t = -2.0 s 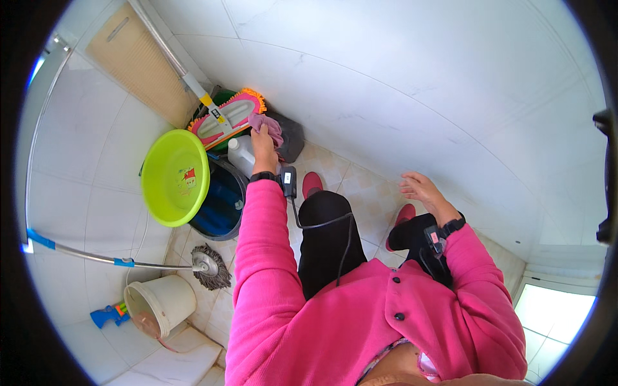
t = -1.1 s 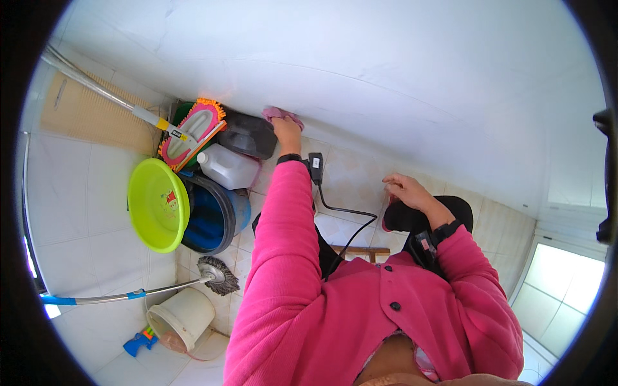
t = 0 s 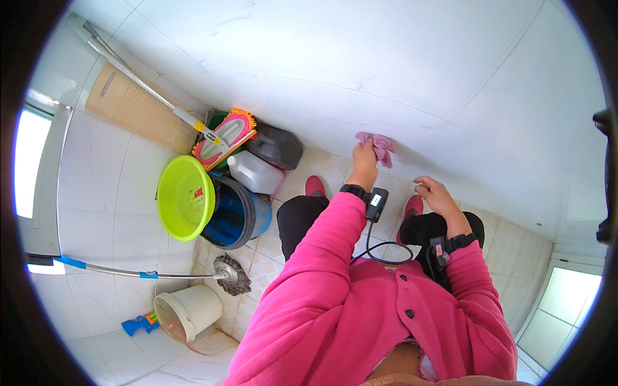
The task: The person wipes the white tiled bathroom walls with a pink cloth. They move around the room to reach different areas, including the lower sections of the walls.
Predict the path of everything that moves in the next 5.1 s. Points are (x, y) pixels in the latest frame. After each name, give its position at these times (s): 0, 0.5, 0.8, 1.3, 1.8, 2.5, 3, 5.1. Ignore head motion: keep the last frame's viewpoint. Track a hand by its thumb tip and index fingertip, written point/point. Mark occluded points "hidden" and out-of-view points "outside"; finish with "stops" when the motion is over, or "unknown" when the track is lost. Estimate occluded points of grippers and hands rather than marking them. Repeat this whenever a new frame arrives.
pink cloth: (378, 147) (241, 97) (238, 98) (324, 111) (434, 146) (285, 119) (351, 139) (405, 171)
left hand: (369, 138)/(374, 138) (239, 94)/(236, 92) (240, 94)/(239, 93) (328, 107)/(323, 108) (436, 147)/(427, 140) (290, 119)/(289, 115) (357, 137)/(351, 134) (404, 168)/(403, 164)
right hand: (419, 188)/(416, 183) (412, 192)/(412, 186) (411, 195)/(410, 189) (404, 191)/(404, 184) (410, 188)/(410, 180) (409, 195)/(408, 188) (408, 192)/(408, 185) (425, 178)/(407, 163)

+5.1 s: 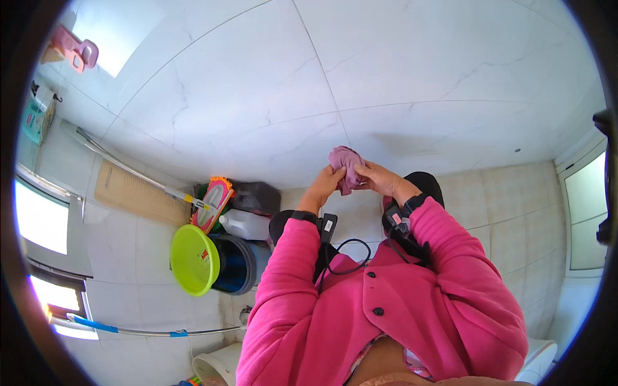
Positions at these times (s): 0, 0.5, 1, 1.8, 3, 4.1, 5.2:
pink cloth: (346, 168) (333, 168) (267, 112) (455, 88) (486, 96) (404, 107) (456, 126)
left hand: (345, 167)/(346, 165) (322, 169)/(320, 160) (276, 124)/(264, 107) (456, 105)/(457, 87) (473, 120)/(468, 105) (317, 194)/(321, 193) (321, 194)/(324, 193)
right hand: (357, 163)/(346, 162) (336, 161)/(331, 160) (279, 108)/(269, 108) (468, 92)/(457, 86) (487, 95)/(495, 94) (403, 114)/(404, 111) (441, 121)/(457, 125)

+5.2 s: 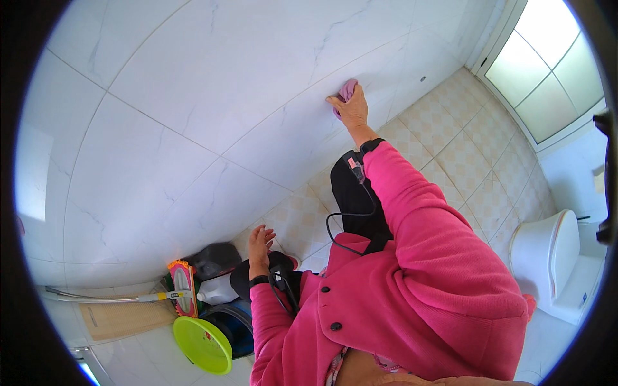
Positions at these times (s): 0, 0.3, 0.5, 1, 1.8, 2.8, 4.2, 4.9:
pink cloth: (346, 96) (359, 101) (367, 112) (354, 83) (287, 213) (284, 189) (320, 75) (384, 80)
left hand: (261, 228)/(264, 225) (260, 228)/(263, 224) (260, 228)/(262, 225) (261, 228)/(264, 224) (267, 218)/(273, 214) (259, 190)/(249, 184) (186, 104)/(172, 79) (185, 105)/(166, 81)
right hand: (329, 99)/(346, 94) (353, 95)/(364, 92) (366, 101)/(372, 99) (353, 80)/(359, 74) (280, 214)/(274, 208) (283, 180)/(275, 176) (310, 93)/(313, 73) (379, 77)/(388, 79)

